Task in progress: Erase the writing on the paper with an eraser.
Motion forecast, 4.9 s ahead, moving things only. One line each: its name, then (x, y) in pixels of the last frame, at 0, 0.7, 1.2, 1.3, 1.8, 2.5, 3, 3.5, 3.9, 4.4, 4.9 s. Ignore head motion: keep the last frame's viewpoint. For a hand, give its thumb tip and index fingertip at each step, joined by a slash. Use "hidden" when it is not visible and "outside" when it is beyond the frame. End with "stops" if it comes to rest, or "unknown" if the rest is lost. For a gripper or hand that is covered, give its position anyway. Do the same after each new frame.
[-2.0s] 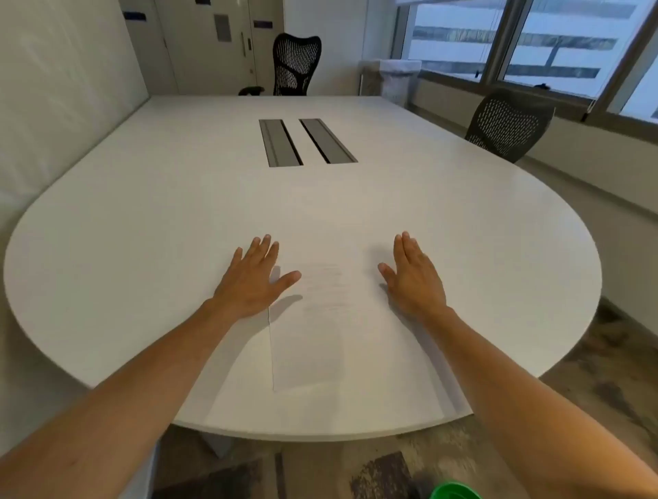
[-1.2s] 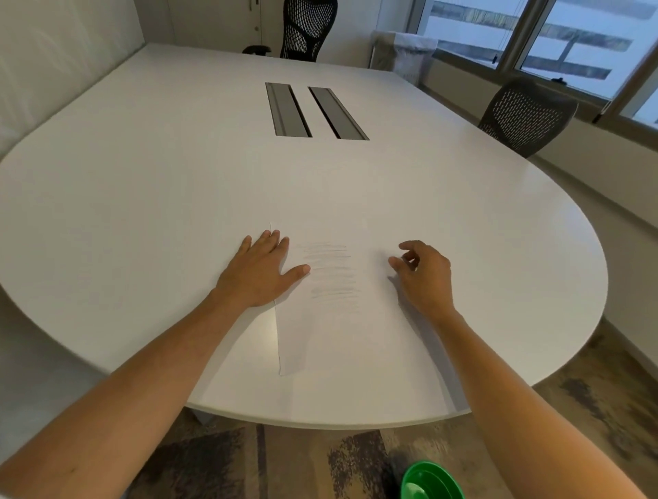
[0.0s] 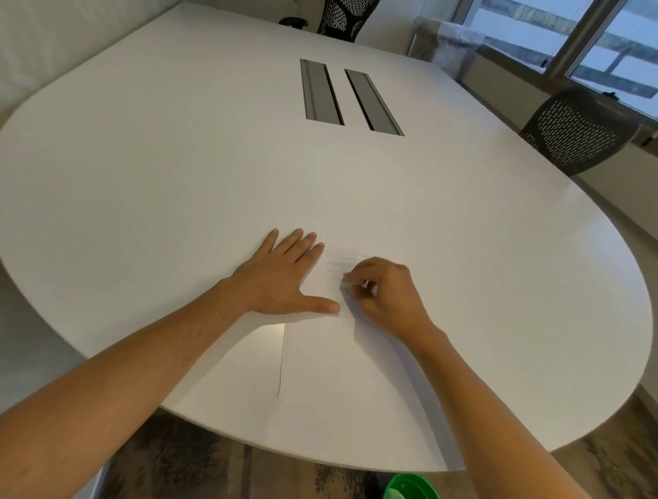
small white eraser in a sleeve: (353, 284) (351, 276) (350, 267) (351, 258) (344, 260) (345, 285) (346, 279) (342, 269) (333, 280) (339, 276) (343, 266)
right hand: (359, 287)/(347, 284) (353, 278)/(344, 273) (349, 267)/(341, 262) (350, 257)/(344, 255) (346, 263)/(336, 259) (347, 292)/(336, 288) (348, 284)/(338, 277) (343, 271)/(333, 265) (337, 284)/(326, 279) (342, 282)/(329, 275) (345, 269)/(334, 266)

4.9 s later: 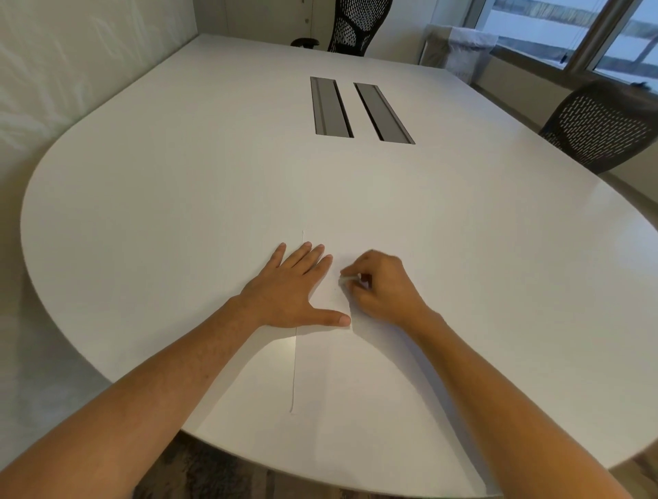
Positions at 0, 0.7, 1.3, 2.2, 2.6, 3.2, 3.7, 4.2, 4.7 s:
small white eraser in a sleeve: (351, 279) (345, 261) (341, 282) (334, 259) (332, 254) (334, 270) (334, 274) (338, 277) (330, 283)
left hand: (345, 319)/(330, 252) (345, 318)/(330, 251) (345, 319)/(326, 248) (346, 319)/(320, 246) stops
right hand: (353, 282)/(341, 280) (347, 262)/(338, 260) (345, 283)/(334, 280) (334, 260)/(328, 257) (327, 253)/(324, 248) (336, 271)/(327, 267) (337, 273)/(330, 267) (339, 277)/(331, 273) (335, 287)/(322, 278)

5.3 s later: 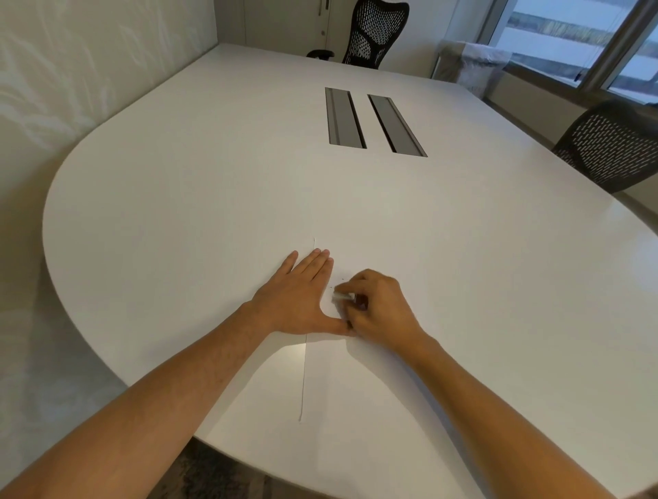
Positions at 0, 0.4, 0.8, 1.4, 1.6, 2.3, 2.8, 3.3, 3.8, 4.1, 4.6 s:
small white eraser in a sleeve: (344, 297) (357, 296) (363, 270) (343, 288) (355, 273) (382, 279) (380, 274) (374, 268) (384, 267) (360, 300) (357, 295)
right hand: (350, 304)/(336, 294) (361, 300)/(353, 298) (359, 269)/(353, 266) (347, 293)/(338, 292) (354, 275)/(346, 270) (383, 282)/(378, 292) (377, 272)/(373, 268) (372, 270)/(368, 274) (384, 269)/(377, 271) (364, 304)/(354, 298) (359, 297)/(351, 292)

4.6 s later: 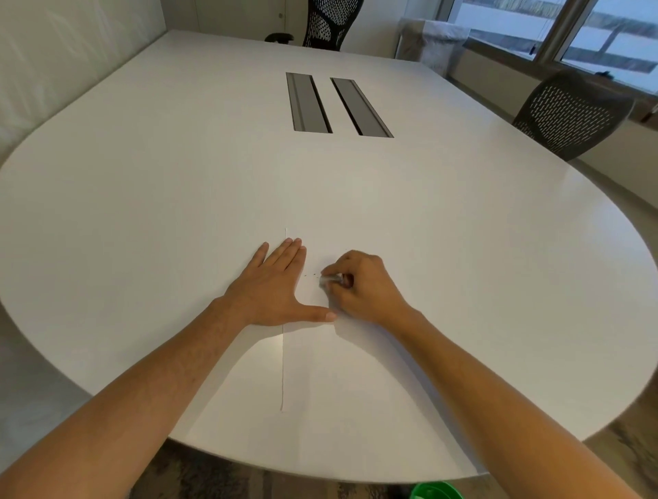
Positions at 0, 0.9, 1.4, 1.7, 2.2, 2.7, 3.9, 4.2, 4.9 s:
small white eraser in a sleeve: (331, 280) (341, 287) (370, 268) (354, 299) (356, 267) (334, 268) (319, 270) (313, 255) (318, 247)
left hand: (331, 315)/(302, 243) (333, 315)/(302, 243) (332, 314)/(300, 240) (346, 348)/(296, 271) (345, 352)/(295, 280) stops
right hand: (333, 282)/(325, 278) (345, 290)/(336, 286) (369, 270)/(362, 266) (355, 302)/(346, 292) (355, 268)/(349, 269) (333, 269)/(326, 265) (317, 271)/(309, 267) (315, 257)/(310, 262) (319, 248)/(315, 255)

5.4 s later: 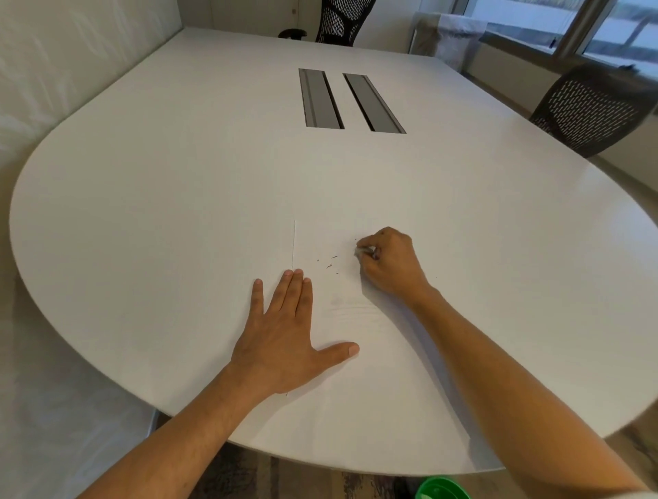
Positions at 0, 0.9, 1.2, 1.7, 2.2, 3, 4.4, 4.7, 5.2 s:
small white eraser in a sleeve: (365, 250) (340, 271) (350, 242) (373, 257) (379, 254) (351, 302) (376, 254) (350, 296) (355, 289)
right hand: (364, 251)/(360, 256) (342, 273)/(333, 271) (352, 245)/(354, 255) (373, 258)/(380, 268) (378, 257)/(376, 264) (355, 307)/(345, 297) (378, 256)/(371, 258) (351, 300)/(342, 294) (357, 289)/(351, 284)

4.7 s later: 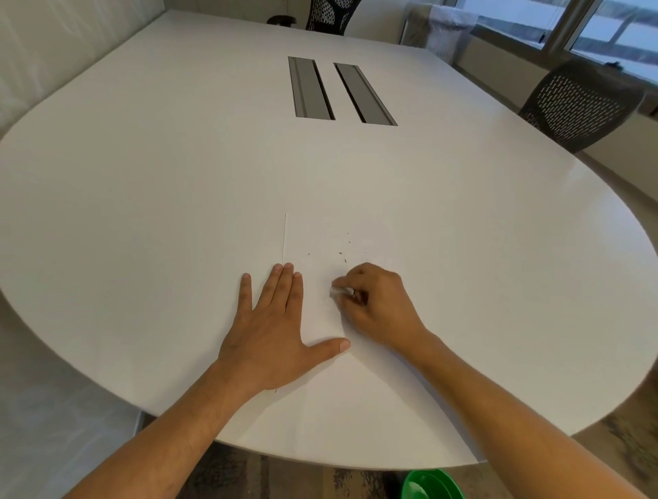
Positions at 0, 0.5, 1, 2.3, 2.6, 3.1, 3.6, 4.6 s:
small white eraser in a sleeve: (341, 291) (346, 284) (351, 267) (370, 257) (358, 277) (360, 265) (372, 258) (354, 247)
right hand: (342, 295)/(333, 289) (348, 284)/(342, 279) (354, 266)/(348, 266) (370, 256)/(364, 252) (360, 278)/(354, 273) (359, 264)/(356, 261) (369, 257)/(367, 254) (353, 248)/(349, 243)

